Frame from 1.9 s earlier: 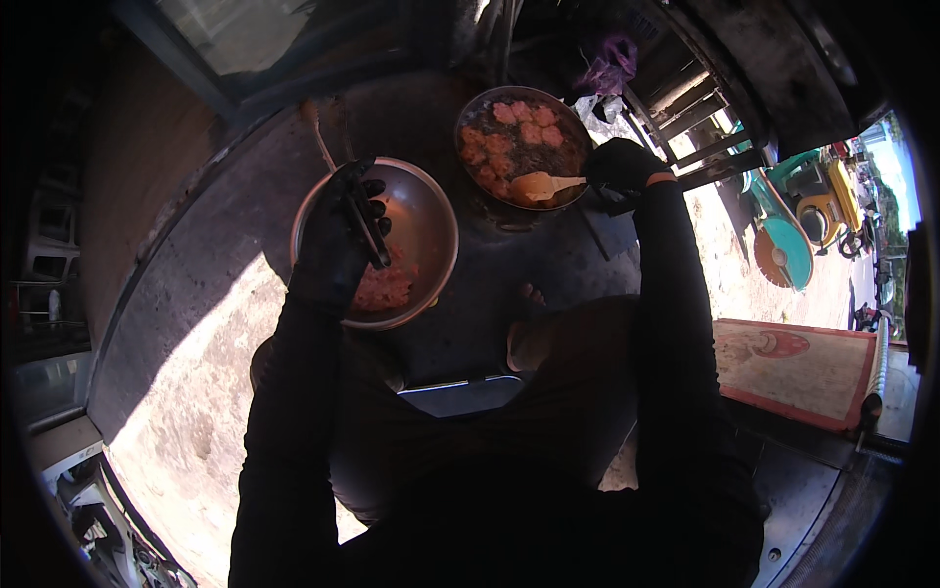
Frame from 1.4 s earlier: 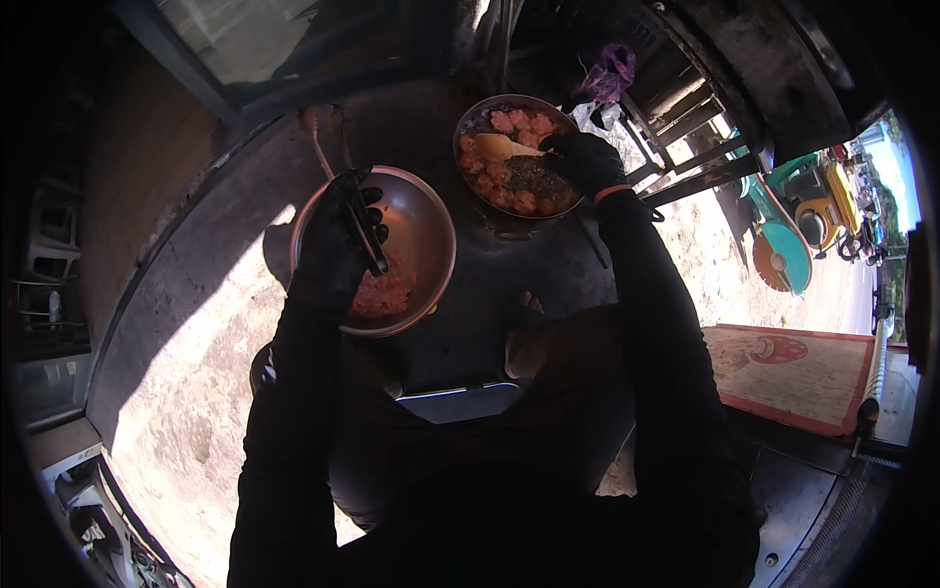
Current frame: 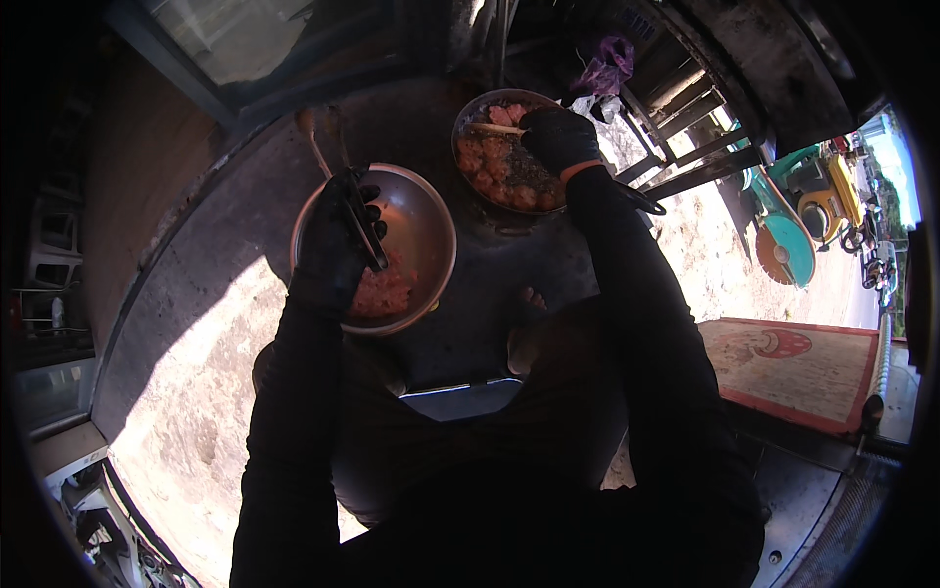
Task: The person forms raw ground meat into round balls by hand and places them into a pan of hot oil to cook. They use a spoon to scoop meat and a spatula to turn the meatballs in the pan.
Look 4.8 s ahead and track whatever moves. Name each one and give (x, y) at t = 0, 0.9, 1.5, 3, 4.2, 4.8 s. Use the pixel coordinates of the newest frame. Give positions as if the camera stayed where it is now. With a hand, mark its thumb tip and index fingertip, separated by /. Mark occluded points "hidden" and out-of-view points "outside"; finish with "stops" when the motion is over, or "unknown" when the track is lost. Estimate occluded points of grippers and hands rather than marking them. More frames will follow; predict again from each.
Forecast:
wooden spatula: (498, 129) (522, 134) (520, 129) (557, 151) (537, 131) (536, 136)
metal tongs: (347, 193) (345, 192) (346, 193) (348, 192) (367, 205) (367, 204)
left hand: (344, 189)/(365, 173) (350, 192)/(360, 171) (341, 187)/(365, 174) (343, 186)/(369, 174) (356, 190)/(382, 184) (356, 189)/(383, 183)
right hand: (528, 137)/(530, 129) (557, 141)/(556, 141) (537, 146)/(538, 145) (590, 162)/(593, 159) (566, 151)/(572, 150) (565, 148)/(572, 140)

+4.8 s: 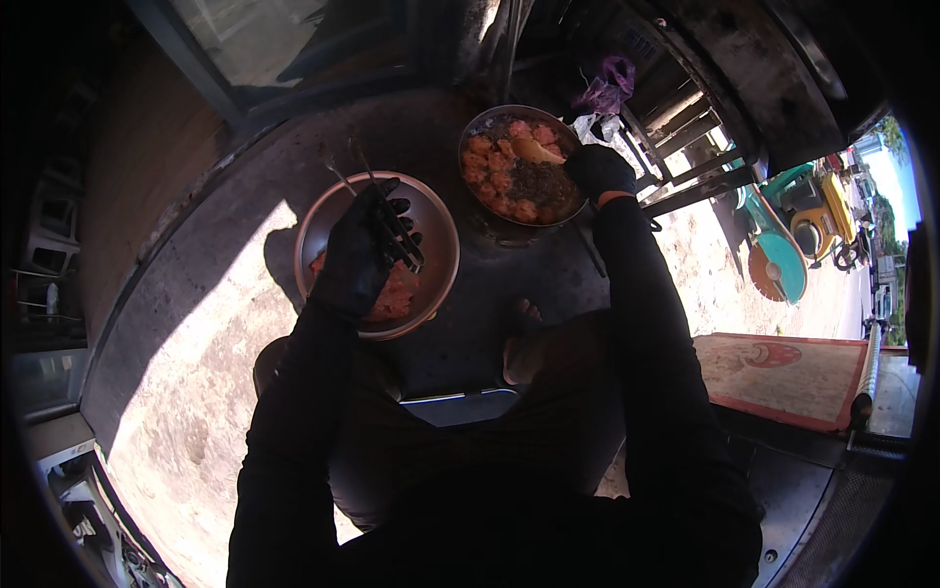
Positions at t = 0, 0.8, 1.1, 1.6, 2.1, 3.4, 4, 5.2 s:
wooden spatula: (539, 151) (539, 147) (539, 135) (536, 135) (537, 163) (563, 166) (552, 169) (552, 152)
meatball: (554, 150) (554, 150) (554, 150) (554, 150) (554, 150) (535, 161) (525, 178) hidden
right hand: (567, 165)/(574, 157) (559, 160)/(566, 160) (557, 154)/(563, 153) (554, 149)/(560, 144) (566, 166)/(575, 156) (597, 192)/(593, 176) (589, 172)/(591, 167) (575, 169)/(581, 170)

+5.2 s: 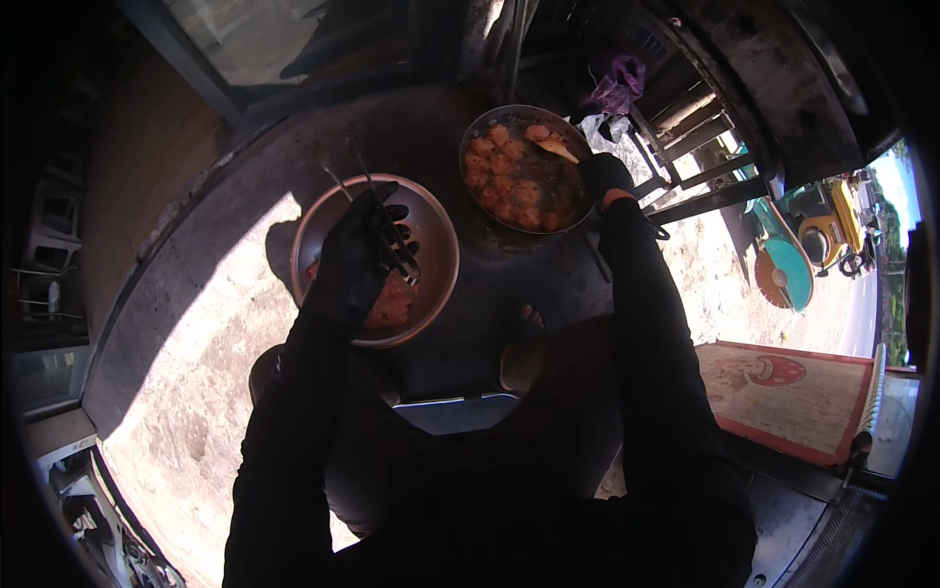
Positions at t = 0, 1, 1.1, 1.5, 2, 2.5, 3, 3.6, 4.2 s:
wooden spatula: (558, 148) (546, 130) (547, 128) (540, 118) (531, 125) (592, 86) (748, 55) (433, 237) (410, 272)
metal tongs: (374, 215) (373, 209) (372, 210) (373, 208) (374, 207) (367, 208) (319, 211) (298, 220) (358, 192)
meatball: (538, 134) (517, 124) (517, 124) (517, 124) hidden hidden hidden hidden hidden
left hand: (366, 199)/(391, 196) (363, 196)/(388, 194) (362, 195)/(388, 191) (363, 194)/(388, 190) (362, 198)/(386, 193) (373, 211)/(378, 184) (332, 206)/(347, 188) (298, 205)/(310, 208) (371, 222)/(390, 194)
right hand: (581, 167)/(588, 168) (575, 142)/(574, 136) (572, 146)/(573, 139) (568, 144)/(575, 136) (559, 147)/(563, 141) (619, 136)/(624, 120) (743, 143)/(759, 116) (465, 248)/(463, 241) (430, 242)/(421, 218)

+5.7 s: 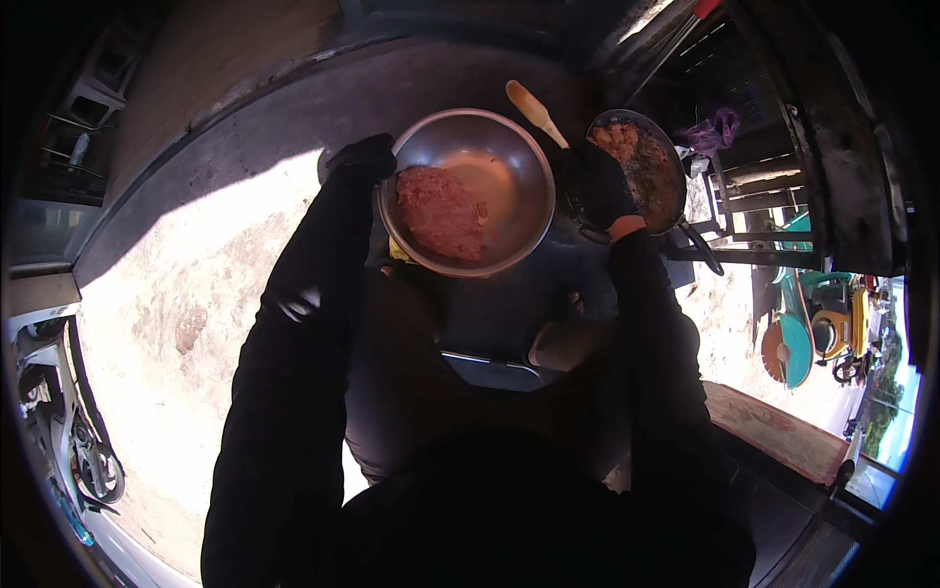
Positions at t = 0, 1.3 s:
wooden spatula: (536, 113) (494, 167)
left hand: (390, 162)/(391, 154) (407, 141)/(407, 130)
right hand: (570, 152)/(567, 142) (533, 162)/(526, 155)

